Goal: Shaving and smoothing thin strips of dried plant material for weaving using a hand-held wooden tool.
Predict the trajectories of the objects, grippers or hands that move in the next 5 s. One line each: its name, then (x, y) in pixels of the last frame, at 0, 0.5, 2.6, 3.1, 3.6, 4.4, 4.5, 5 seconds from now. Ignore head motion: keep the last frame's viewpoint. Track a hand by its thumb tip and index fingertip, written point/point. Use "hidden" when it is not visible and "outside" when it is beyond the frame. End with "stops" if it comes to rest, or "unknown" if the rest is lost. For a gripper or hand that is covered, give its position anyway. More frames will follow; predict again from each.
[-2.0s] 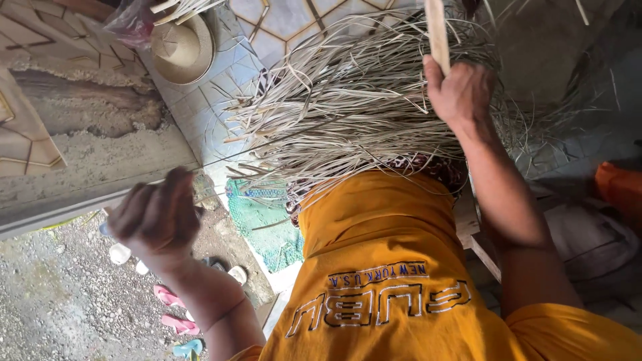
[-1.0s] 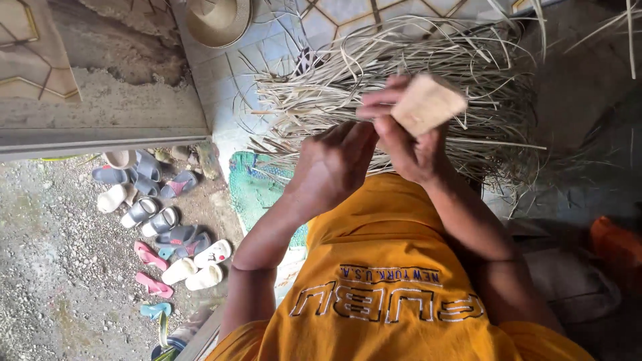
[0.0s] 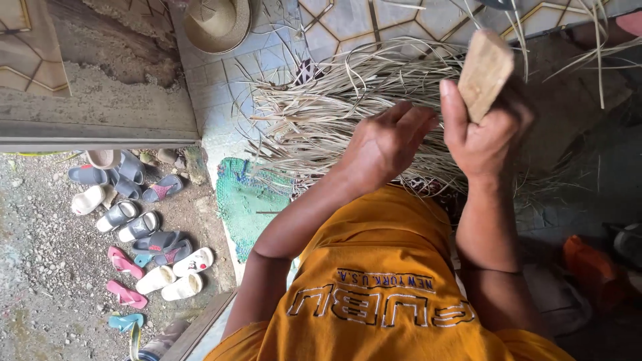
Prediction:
flat wooden scraping tool: (483, 76) (608, 50) hidden hidden (577, 189) (409, 94) (427, 57) (596, 45)
thin dried plant strip: (439, 116) (420, 108) (423, 169) (415, 147) (365, 68) (377, 91) (372, 109) (98, 80)
left hand: (428, 124)/(429, 114) (289, 135)/(295, 132) (247, 177)/(255, 185) (192, 197)/(196, 203) (336, 109)/(348, 121) (358, 128)/(355, 146) (360, 133)/(356, 153) (98, 192)/(107, 216)
right hand: (447, 83)/(487, 106) (575, 56)/(557, 85) unknown

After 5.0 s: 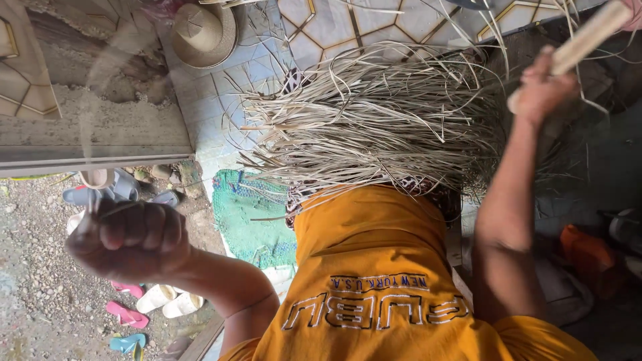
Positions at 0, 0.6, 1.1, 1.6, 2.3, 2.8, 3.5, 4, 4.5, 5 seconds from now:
flat wooden scraping tool: (575, 50) (378, 120) (577, 48) (438, 65) (572, 69) (628, 161) (539, 102) (502, 65) (473, 36) (336, 120)
thin dried plant strip: (92, 110) (350, 131) (406, 96) (407, 86) (393, 99) (108, 27) (407, 105) hidden hidden hidden
left hand: (96, 223)/(106, 246) (357, 151)/(341, 158) (204, 132)/(208, 134) (401, 117)/(402, 98) (252, 93)/(253, 91) (4, 101)/(18, 107) (315, 130)/(324, 118) unknown
right hand: (549, 52)/(539, 66) (348, 134)/(350, 128) (544, 53)/(541, 47) (421, 78)/(415, 78) (539, 78)/(533, 90) outside/(641, 128) (541, 90)/(540, 59) unknown

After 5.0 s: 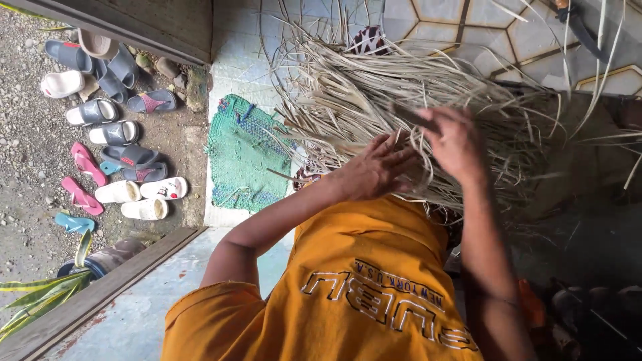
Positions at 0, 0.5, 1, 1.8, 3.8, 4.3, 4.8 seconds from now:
flat wooden scraping tool: (416, 119) (402, 147) (404, 145) (511, 122) (532, 168) (574, 240) (615, 311)
thin dried plant strip: hidden (377, 60) (402, 37) (462, 116) (274, 177) (393, 188) (535, 201)
left hand: (411, 190)/(417, 157) (335, 47)/(350, 50) (368, 29)/(365, 21) (417, 140)/(417, 148) unknown
right hand: (423, 132)/(419, 114) (421, 161)/(416, 136) (425, 155)/(419, 125) (460, 116)/(476, 106) (524, 151)/(514, 150) unknown

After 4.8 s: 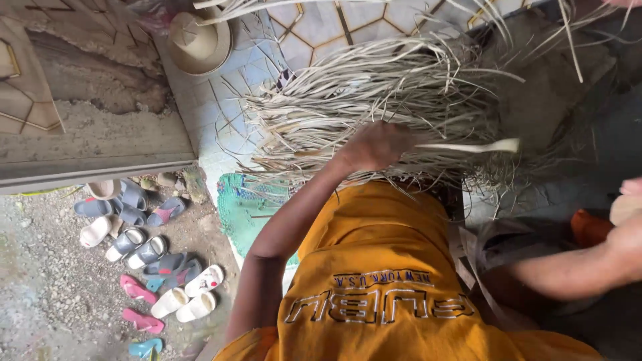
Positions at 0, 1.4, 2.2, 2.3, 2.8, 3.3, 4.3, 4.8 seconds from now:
flat wooden scraping tool: (626, 210) (576, 225) (428, 107) (425, 107) (441, 98) (530, 101) (480, 79) (440, 95)
thin dried plant strip: (466, 147) (424, 113) (402, 125) (398, 121) (402, 134) (369, 121) (348, 117) (374, 136)
left hand: (412, 143)/(415, 142) (403, 118)/(402, 125) (403, 138)/(398, 140) (402, 138)/(394, 141) (401, 168)/(390, 177) (330, 169)/(314, 182) (330, 160)/(313, 178) (372, 170)/(353, 183)
right hand: (629, 191)/(620, 177) (574, 239)/(585, 260) (411, 121)/(412, 141) (404, 117)/(410, 136) (409, 103)/(413, 121) (499, 97)/(484, 97) (465, 76)/(422, 78) (420, 111)/(400, 116)

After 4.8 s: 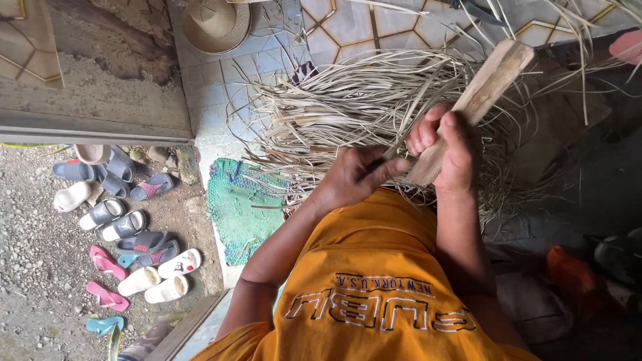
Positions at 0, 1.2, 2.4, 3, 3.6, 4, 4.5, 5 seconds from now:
flat wooden scraping tool: (475, 104) (438, 121) (494, 109) (424, 132) (525, 122) (488, 142) (421, 172) (520, 120)
thin dried plant strip: (404, 135) (411, 106) (413, 111) (414, 110) (413, 144) (421, 105) (419, 95) (389, 110)
left hand: (400, 168)/(377, 180) (396, 150)/(376, 162) (389, 141)/(374, 154) (401, 149)/(377, 160) (328, 171)/(330, 174) (419, 138)/(412, 149) (405, 140)/(395, 143) (373, 141)/(356, 158)
right hand: (453, 117)/(431, 120) (408, 124)/(396, 130) (494, 111)/(487, 102) (401, 130)/(408, 132) (520, 105)/(506, 113) (517, 124)/(474, 138) (433, 197)/(426, 155) (456, 134)/(444, 148)

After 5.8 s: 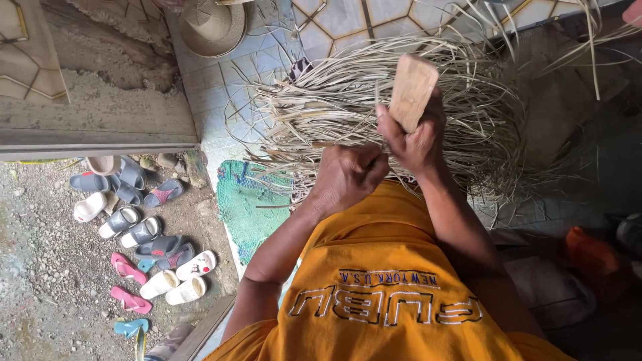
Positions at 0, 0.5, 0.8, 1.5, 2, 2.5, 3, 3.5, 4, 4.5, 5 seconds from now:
flat wooden scraping tool: (411, 95) (564, 43) (403, 137) (539, 52) (438, 128) (482, 56) (402, 116) (529, 54) (437, 54) (422, 97) (525, 46)
thin dried plant strip: (379, 110) (423, 186) (391, 155) (430, 169) (400, 159) (399, 172) (379, 156) (374, 120) (383, 142) (388, 149) (357, 100)
left hand: (384, 161)/(362, 177) (371, 202)/(361, 210) (389, 172)/(380, 180) (386, 224)/(363, 237) (398, 175)/(369, 185) (374, 222)/(353, 235) (374, 173)/(372, 179) (347, 167)/(334, 179) (381, 186)/(351, 211) (384, 163)/(357, 180) (323, 181)/(312, 196)
right hand: (380, 107)/(404, 93) (522, 58)/(507, 69) (389, 137)/(398, 131) (508, 59)/(512, 71) (413, 132)/(422, 116) (454, 69)/(447, 86) (372, 127)/(397, 91) (461, 82)/(459, 87) (404, 85)/(433, 80) (391, 124)/(382, 112) (491, 61)/(481, 61)

